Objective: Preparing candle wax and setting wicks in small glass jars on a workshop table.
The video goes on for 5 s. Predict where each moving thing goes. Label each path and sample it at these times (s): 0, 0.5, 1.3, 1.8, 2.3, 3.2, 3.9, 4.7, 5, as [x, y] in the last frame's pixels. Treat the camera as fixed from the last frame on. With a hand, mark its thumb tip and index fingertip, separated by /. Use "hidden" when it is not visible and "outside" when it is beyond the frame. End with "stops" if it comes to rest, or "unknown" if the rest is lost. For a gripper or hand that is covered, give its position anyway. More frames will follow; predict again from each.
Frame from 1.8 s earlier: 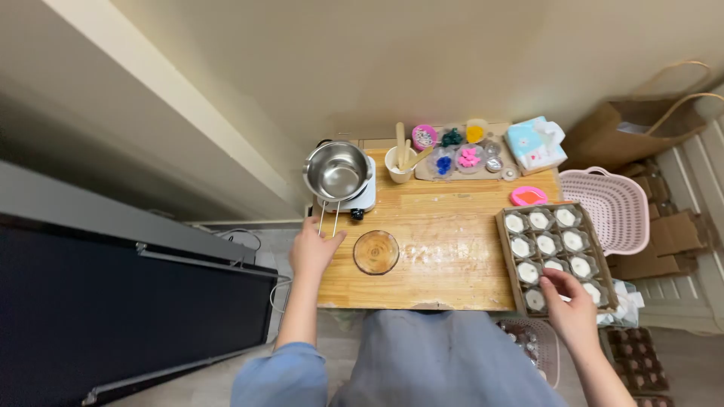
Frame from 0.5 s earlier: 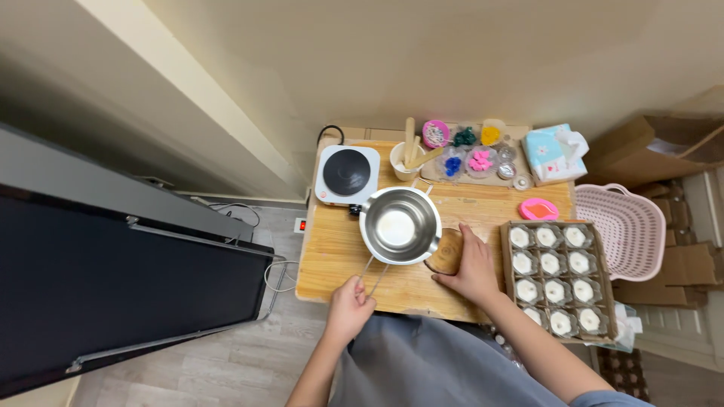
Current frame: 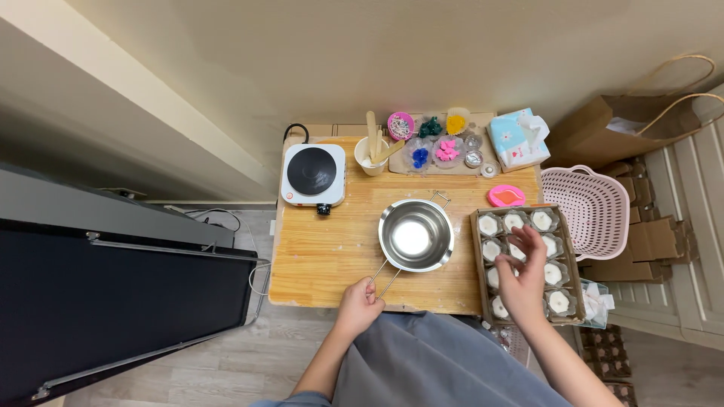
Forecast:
steel melting pot with wire handle: [415, 235] [408, 205] [431, 189] stops
flat wooden stick: [390, 150] [390, 150] [397, 105] [457, 131] [504, 189] [533, 234] [519, 174] [502, 187] [521, 182]
left hand: [379, 299]/[368, 296] [372, 271]/[361, 267] [387, 225]/[372, 204] [390, 171]/[379, 149] [490, 207]/[483, 203] [524, 238]/[537, 230] [582, 363]/[597, 359] [541, 207]/[539, 198] [496, 182]/[491, 175]
right hand: [500, 258]/[526, 226] [474, 167]/[482, 142] [411, 99]/[413, 97] [493, 124]/[487, 137] [514, 190]/[506, 187] [535, 242]/[539, 230] [525, 189]/[532, 183] [513, 193]/[523, 189] [528, 187]/[533, 178]

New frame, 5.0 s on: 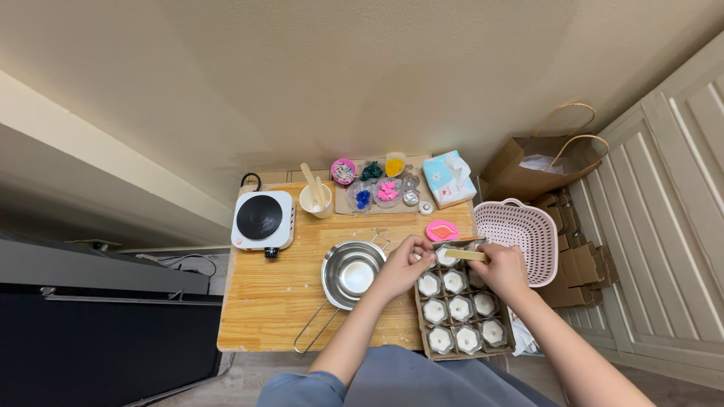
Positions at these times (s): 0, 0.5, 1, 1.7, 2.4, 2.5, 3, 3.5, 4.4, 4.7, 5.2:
flat wooden stick: [465, 254] [486, 243] [514, 253] [502, 265] [400, 265] [389, 267] [371, 274] [369, 279] [380, 269] [376, 270] [372, 280]
small glass jar of white wax: [466, 250] [466, 250] [480, 252] [488, 244] [346, 278] [336, 281] [319, 282] [312, 286] [303, 280] stops
left hand: [433, 258]/[429, 251] [453, 258]/[456, 241] [465, 268]/[479, 244] [478, 268]/[484, 237] [397, 288]/[382, 264] [391, 289]/[377, 269] [382, 291]/[368, 270] [370, 299]/[366, 278] [372, 297]/[366, 279] [372, 292]/[367, 273] [376, 291]/[366, 275]
right hand: [472, 260]/[478, 251] [484, 252]/[488, 248] [499, 260]/[496, 262] [500, 260]/[496, 253] [417, 271]/[425, 269] [408, 271]/[418, 265] [402, 293]/[393, 272] [400, 299]/[385, 272] [394, 273]/[408, 266] [409, 285]/[407, 272] [400, 291]/[404, 286]

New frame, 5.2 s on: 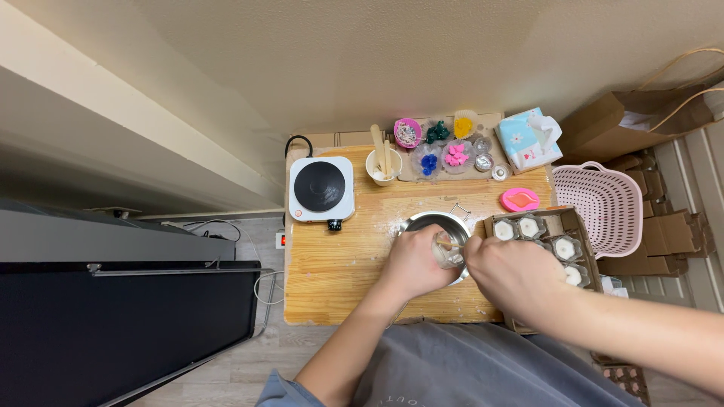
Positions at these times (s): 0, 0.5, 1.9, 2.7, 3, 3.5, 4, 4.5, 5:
flat wooden stick: [454, 250] [452, 254] [468, 230] [453, 243] [456, 254] [452, 252] [446, 235] stops
small glass jar of white wax: [447, 251] [446, 268] [439, 240] [441, 255] [441, 269] [440, 267] [436, 244] [432, 241] [428, 239]
left hand: [460, 262]/[446, 244] [447, 281]/[443, 256] [459, 254]/[447, 217] [435, 263]/[430, 243] [429, 272]/[431, 258] [429, 270]/[436, 252] [424, 239]/[433, 234] [417, 236]/[423, 235] [414, 241]/[420, 232]
right hand: [489, 262]/[494, 257] [488, 261]/[486, 253] [521, 249]/[518, 234] [487, 257]/[485, 245] [487, 266]/[479, 258] [472, 259]/[466, 252] [455, 239]/[464, 235] [449, 242]/[463, 238] [471, 250]/[464, 235]

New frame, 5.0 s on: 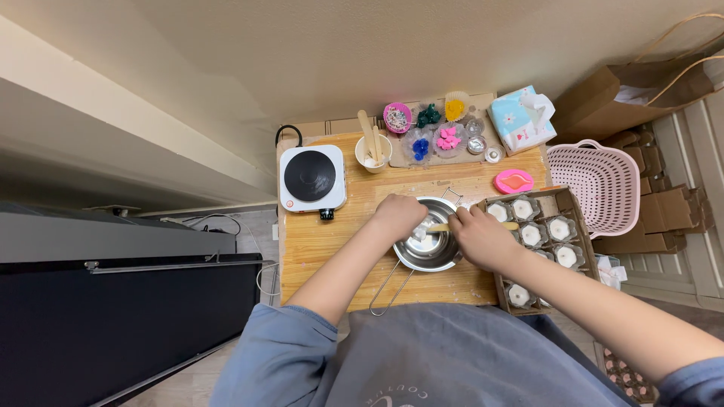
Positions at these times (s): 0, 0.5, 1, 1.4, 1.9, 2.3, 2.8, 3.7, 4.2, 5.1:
flat wooden stick: [441, 228] [444, 224] [443, 230] [436, 232] [437, 240] [432, 239] [430, 232] [428, 218] [432, 224] [425, 238]
small glass jar of white wax: [421, 228] [419, 227] [424, 230] [425, 240] [423, 249] [423, 244] [422, 234] [418, 227] [412, 225] [415, 238]
left hand: [407, 231]/[413, 221] [424, 243]/[420, 215] [432, 240]/[423, 216] [421, 246]/[422, 224] [421, 254]/[426, 237] [426, 252]/[426, 233] [427, 242]/[423, 217] [425, 240]/[422, 217] [421, 240]/[419, 217] [414, 241]/[418, 222]
right hand: [464, 237]/[457, 222] [457, 233]/[472, 232] [472, 248]/[477, 249] [467, 247]/[469, 244] [452, 247]/[464, 249] [440, 242]/[454, 249] [435, 234]/[454, 254] [445, 227]/[450, 224] [465, 230]/[466, 224] [427, 240]/[450, 258]

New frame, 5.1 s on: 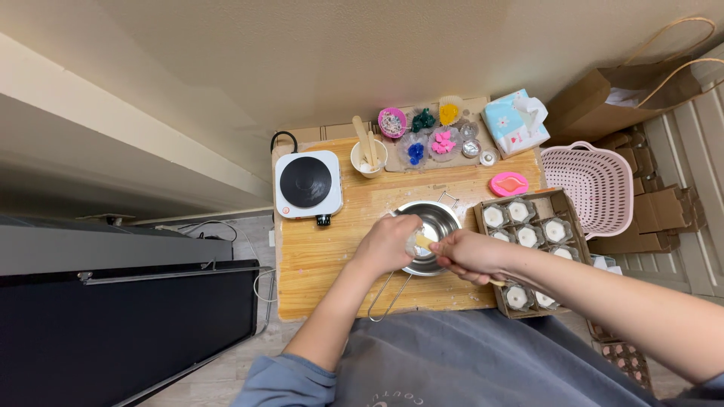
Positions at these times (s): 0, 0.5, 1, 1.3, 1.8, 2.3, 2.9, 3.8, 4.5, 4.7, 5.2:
flat wooden stick: [427, 243] [428, 242] [431, 240] [432, 234] [427, 235] [431, 238] [450, 232] stops
small glass jar of white wax: [416, 243] [420, 241] [423, 243] [415, 234] [411, 227] [413, 235] [423, 235] [425, 236] [419, 232] [418, 232] [429, 236]
left hand: [416, 247]/[419, 227] [430, 246]/[426, 227] [429, 248]/[429, 229] [423, 244]/[420, 216] [423, 231]/[412, 211] [423, 247]/[421, 221] [413, 235]/[424, 214] [415, 227]/[424, 221] [426, 249]/[422, 217] [436, 247]/[416, 214] [438, 243]/[427, 219]
right hand: [429, 245]/[452, 263] [431, 242]/[454, 261] [431, 244]/[452, 264] [441, 234]/[463, 259] [436, 236]/[456, 257] [440, 243]/[460, 260] [455, 239]/[475, 240] [452, 245]/[470, 248] [463, 242]/[480, 248] [466, 246]/[484, 252] [480, 262]/[482, 258]

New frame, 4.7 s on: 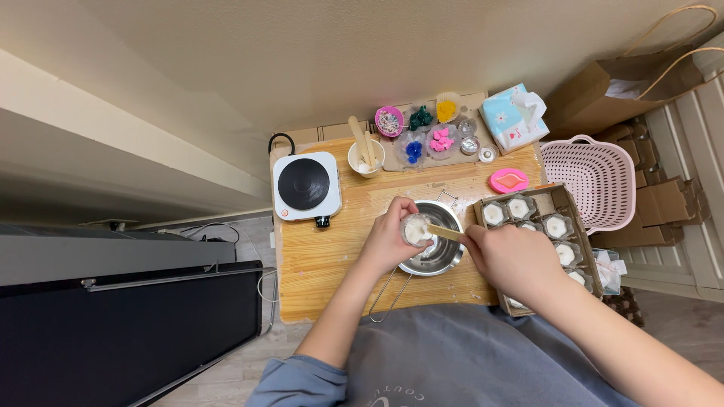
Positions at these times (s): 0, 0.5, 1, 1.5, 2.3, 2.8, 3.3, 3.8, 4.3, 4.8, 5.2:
flat wooden stick: [446, 233] [442, 232] [437, 231] [437, 243] [436, 235] [437, 239] [440, 234] [438, 228] [427, 233] stops
small glass jar of white wax: [415, 230] [426, 233] [424, 238] [427, 253] [423, 245] [422, 244] [416, 234] [411, 227] [419, 230] [419, 226] [418, 224]
left hand: [433, 243]/[413, 211] [435, 239]/[424, 216] [428, 245]/[418, 219] [427, 262]/[427, 238] [409, 243]/[418, 237] [407, 240]/[414, 236] [404, 246]/[409, 224] [418, 245]/[418, 214] [434, 242]/[419, 214] [429, 230]/[414, 207] [431, 227]/[415, 206]
right hand: [463, 242]/[481, 247] [477, 258]/[479, 254] [468, 251]/[464, 248] [458, 252]/[460, 251] [454, 242]/[454, 236] [456, 240]/[459, 233] [467, 241]/[468, 234] [462, 240]/[474, 239] [445, 241]/[457, 246] [444, 244]/[448, 262] [446, 243]/[443, 262]

